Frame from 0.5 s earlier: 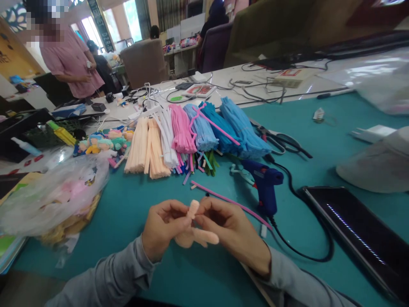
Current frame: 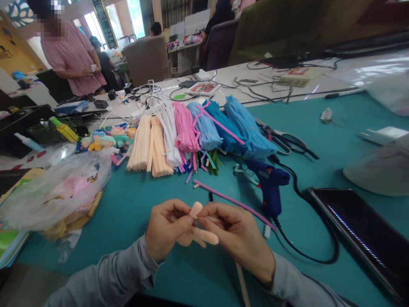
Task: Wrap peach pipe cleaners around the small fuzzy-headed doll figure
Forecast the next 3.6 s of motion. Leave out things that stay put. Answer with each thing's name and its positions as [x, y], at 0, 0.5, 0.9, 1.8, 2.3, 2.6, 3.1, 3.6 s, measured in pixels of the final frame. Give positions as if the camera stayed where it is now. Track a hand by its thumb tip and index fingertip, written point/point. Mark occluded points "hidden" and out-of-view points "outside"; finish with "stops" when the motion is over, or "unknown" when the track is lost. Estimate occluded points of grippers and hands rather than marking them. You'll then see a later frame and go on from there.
peach pipe-cleaner doll figure: [194, 231] [191, 233] [200, 241] [208, 247] [212, 245] [209, 243] [210, 261] [206, 273]
long peach pipe cleaner: [241, 277] [241, 283] [244, 285] [251, 285] [255, 276] [252, 276] [251, 271] [249, 275]
left hand: [195, 214]/[191, 216] [188, 212]/[185, 218] [196, 217]/[188, 216] [197, 222]/[189, 219] [197, 220]/[190, 218] [199, 224]/[191, 215] [198, 225]/[191, 219] [198, 232]/[191, 216]
right hand: [196, 213]/[196, 222] [194, 215]/[191, 223] [198, 218]/[194, 225] [200, 219]/[196, 227] [193, 215]/[197, 224] [191, 214]/[198, 223] [196, 222]/[199, 225] [195, 230]/[201, 227]

